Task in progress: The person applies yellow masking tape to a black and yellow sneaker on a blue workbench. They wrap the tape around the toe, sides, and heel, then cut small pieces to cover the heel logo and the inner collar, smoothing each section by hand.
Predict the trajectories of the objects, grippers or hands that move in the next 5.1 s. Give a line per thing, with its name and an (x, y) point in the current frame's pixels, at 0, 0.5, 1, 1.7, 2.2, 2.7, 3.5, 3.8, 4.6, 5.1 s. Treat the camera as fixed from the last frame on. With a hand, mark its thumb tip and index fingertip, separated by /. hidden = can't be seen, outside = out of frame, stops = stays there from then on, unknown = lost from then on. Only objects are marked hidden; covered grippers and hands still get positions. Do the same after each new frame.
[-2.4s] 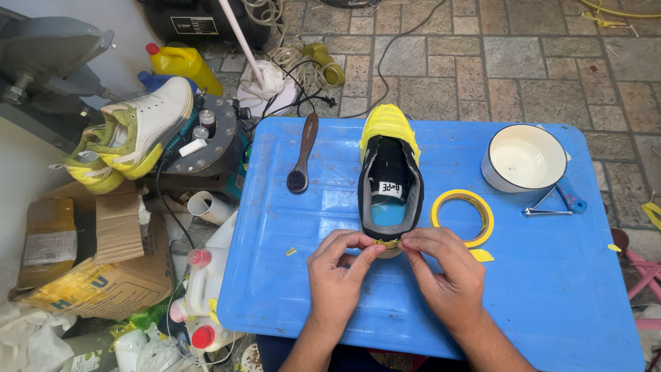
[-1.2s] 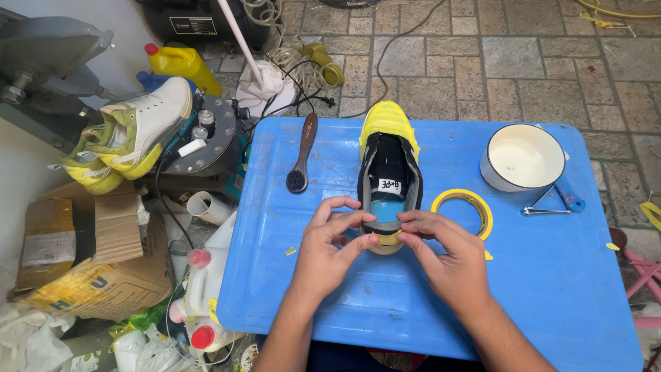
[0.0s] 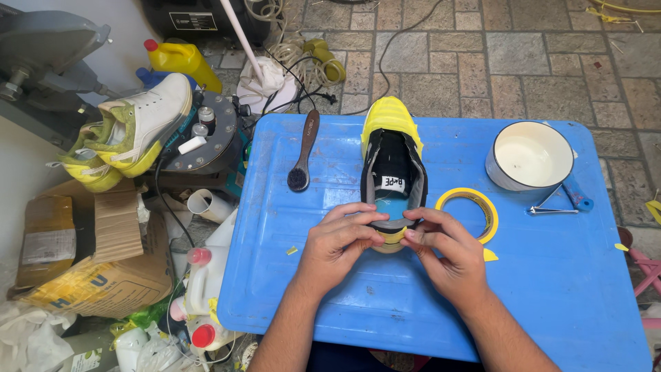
yellow masking tape roll: (466, 215) (466, 215) (472, 223) (455, 246) (481, 246) (465, 255) (416, 286) (388, 260) (393, 278) (376, 264)
small piece of yellow tape: (390, 237) (393, 236) (345, 232) (315, 200) stops
left hand: (378, 243)/(380, 236) (377, 247)/(370, 240) (367, 250)/(359, 209) (430, 261)/(433, 240) (402, 241)/(433, 206) (428, 234)/(446, 197) (411, 282)/(410, 253) (394, 271)/(381, 258) (396, 268)/(400, 241) (354, 259)/(359, 257)
right hand: (405, 240)/(410, 236) (466, 251)/(466, 235) (466, 257)/(471, 239) (490, 257)/(473, 245) (530, 239)/(496, 235) (508, 245)/(478, 242) (433, 294)/(420, 276) (433, 260)/(425, 253) (412, 263)/(410, 264) (446, 206)/(444, 208)

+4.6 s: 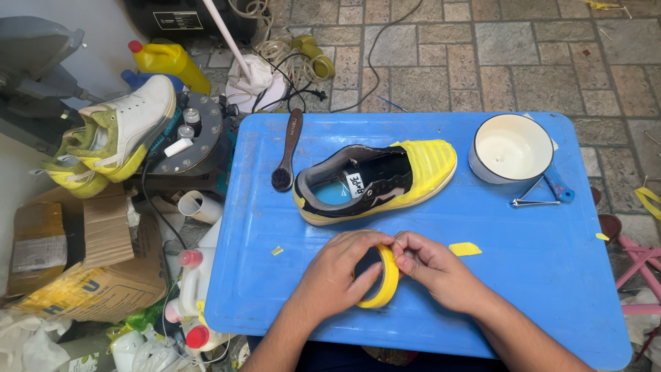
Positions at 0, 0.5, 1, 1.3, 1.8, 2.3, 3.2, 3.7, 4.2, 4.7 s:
yellow masking tape roll: (376, 276) (359, 263) (366, 259) (367, 249) (368, 242) (366, 241) (371, 245) (359, 243) (348, 241) (326, 238)
small piece of yellow tape: (299, 200) (299, 200) (299, 200) (299, 200) (299, 200) (299, 200) (300, 199) (296, 194) (291, 185) (293, 184)
left hand: (378, 267)/(381, 240) (338, 258)/(343, 257) (379, 313)/(340, 269) (384, 303)/(345, 253) (389, 283)/(342, 253) (389, 280)/(340, 254) (394, 285)/(347, 260) (377, 287)/(335, 254) (366, 283)/(322, 255) (345, 273)/(303, 253)
right hand: (397, 260)/(396, 262) (431, 203)/(428, 204) (418, 188)/(425, 186) (417, 189)/(424, 186) (416, 188)/(424, 187) (416, 186)/(424, 182) (402, 194)/(414, 183) (390, 206)/(387, 178) (373, 212)/(376, 181) (378, 210)/(384, 186)

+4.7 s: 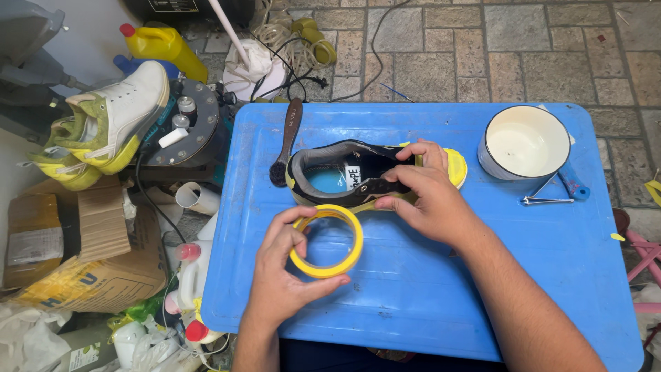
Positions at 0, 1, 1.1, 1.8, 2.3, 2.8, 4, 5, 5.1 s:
black and yellow sneaker: (374, 176) (375, 175) (375, 175) (377, 172) (379, 172) (394, 176) (395, 180) (401, 182) (401, 182)
yellow masking tape roll: (325, 241) (270, 221) (269, 218) (268, 206) (270, 195) (298, 214) (300, 219) (314, 268) (314, 270)
small piece of yellow tape: (290, 181) hidden hidden hidden hidden (308, 186) (314, 204) (339, 233) (343, 236)
left hand: (345, 277)/(301, 257) (301, 234)/(261, 243) (300, 232)/(261, 241) (299, 222)/(270, 174) (311, 202)/(283, 161) (326, 220)/(301, 186) (335, 230)/(307, 188) (338, 250)/(322, 245) (330, 247)/(319, 245)
right hand: (379, 209)/(386, 184) (379, 211)/(386, 185) (378, 211)/(387, 181) (371, 212)/(376, 176) (382, 207)/(372, 175) (389, 219)/(381, 176) (397, 210)/(400, 174) (368, 249)/(367, 224) (371, 251)/(373, 226)

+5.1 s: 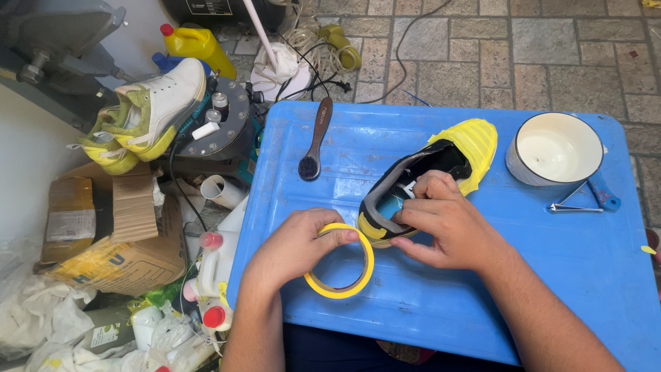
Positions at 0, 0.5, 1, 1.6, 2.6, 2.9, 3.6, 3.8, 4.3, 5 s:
black and yellow sneaker: (429, 181) (428, 181) (432, 179) (442, 181) (444, 177) (445, 168) stops
yellow masking tape roll: (339, 260) (316, 254) (332, 238) (332, 229) (351, 224) (390, 237) (386, 223) (394, 221) (391, 202) (401, 217)
small piece of yellow tape: (371, 228) (371, 231) (394, 237) (389, 229) (411, 241) (455, 241) (466, 244) (478, 243) (474, 246) (492, 241)
left hand: (356, 239)/(343, 237) (319, 230)/(309, 240) (336, 216)/(329, 219) (341, 205)/(342, 203) (355, 200)/(356, 196) (389, 213)/(386, 206) (380, 197)/(382, 185) (385, 196)/(390, 181) (382, 176)/(392, 166) (400, 194)/(410, 179)
right hand: (396, 245)/(400, 221) (385, 253)/(408, 230) (405, 255)/(434, 233) (385, 252)/(396, 216) (395, 251)/(407, 220) (446, 255)/(447, 226) (439, 262)/(462, 232) (448, 259)/(473, 234) (446, 253)/(473, 237) (456, 243)/(468, 219)

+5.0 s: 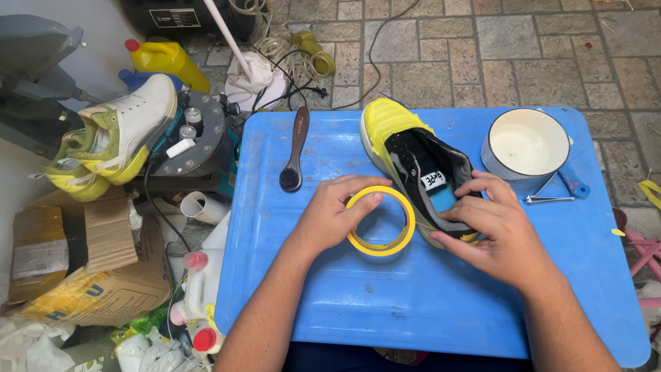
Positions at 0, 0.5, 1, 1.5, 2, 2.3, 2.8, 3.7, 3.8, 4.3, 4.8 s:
black and yellow sneaker: (416, 169) (411, 178) (418, 171) (410, 180) (406, 177) (405, 174) (402, 177) (392, 231) (394, 229) (391, 221) (393, 192)
yellow masking tape roll: (380, 220) (363, 193) (352, 179) (348, 179) (339, 185) (337, 183) (341, 185) (326, 220) (326, 224) (320, 210) (304, 209)
small piece of yellow tape: (468, 237) hidden hidden hidden hidden hidden hidden hidden hidden hidden (475, 142)
left hand: (377, 199)/(385, 182) (346, 176)/(348, 163) (334, 166)/(333, 148) (328, 176)/(324, 144) (321, 162)/(323, 169) (317, 160)/(318, 168) (317, 163)/(319, 169) (306, 203)/(315, 184) (306, 214)/(321, 197) (298, 196)/(308, 220) (297, 235)/(269, 220)
right hand: (434, 241)/(444, 217) (456, 242)/(459, 223) (442, 249)/(450, 212) (469, 236)/(467, 216) (432, 225)/(443, 202) (438, 226)/(448, 205) (446, 215)/(451, 188) (439, 228)/(440, 188) (438, 212)/(437, 191) (425, 194)/(433, 182) (421, 187)/(444, 175)

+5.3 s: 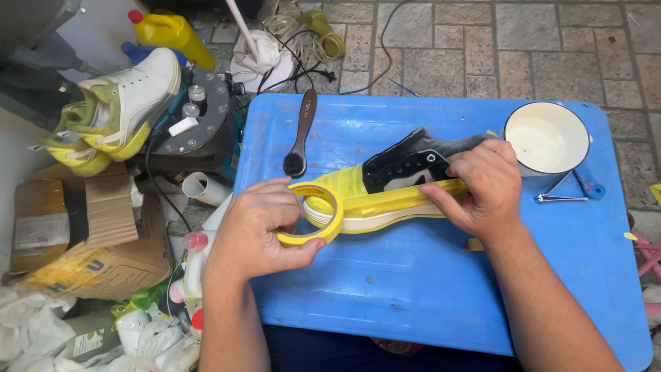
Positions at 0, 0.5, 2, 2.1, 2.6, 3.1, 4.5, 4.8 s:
black and yellow sneaker: (398, 184) (402, 189) (404, 184) (398, 183) (402, 178) (411, 160) (414, 153) (414, 153)
yellow masking tape roll: (307, 214) (305, 213) (333, 215) (329, 244) (334, 244) (361, 244) (364, 239) (364, 238)
small yellow-wrapped cutting blade: (474, 245) (474, 245) (474, 245) (474, 245) (475, 246) (476, 247) (391, 208) (392, 211)
small piece of yellow tape: (492, 134) (495, 138) (484, 129) (477, 122) (476, 118) (466, 90) (470, 86) (470, 86)
left hand: (319, 246)/(281, 236) (324, 234)/(288, 235) (362, 217)/(342, 214) (365, 219)/(344, 218) (366, 218)/(350, 211) (387, 212)/(374, 209) (382, 213)/(373, 211) (381, 213)/(373, 211)
right hand: (421, 187)/(451, 172) (417, 189)/(449, 176) (413, 195)/(444, 167) (414, 194)/(430, 161) (393, 200)/(416, 152) (477, 247)/(480, 226) (395, 215)/(398, 202) (397, 216)/(399, 206)

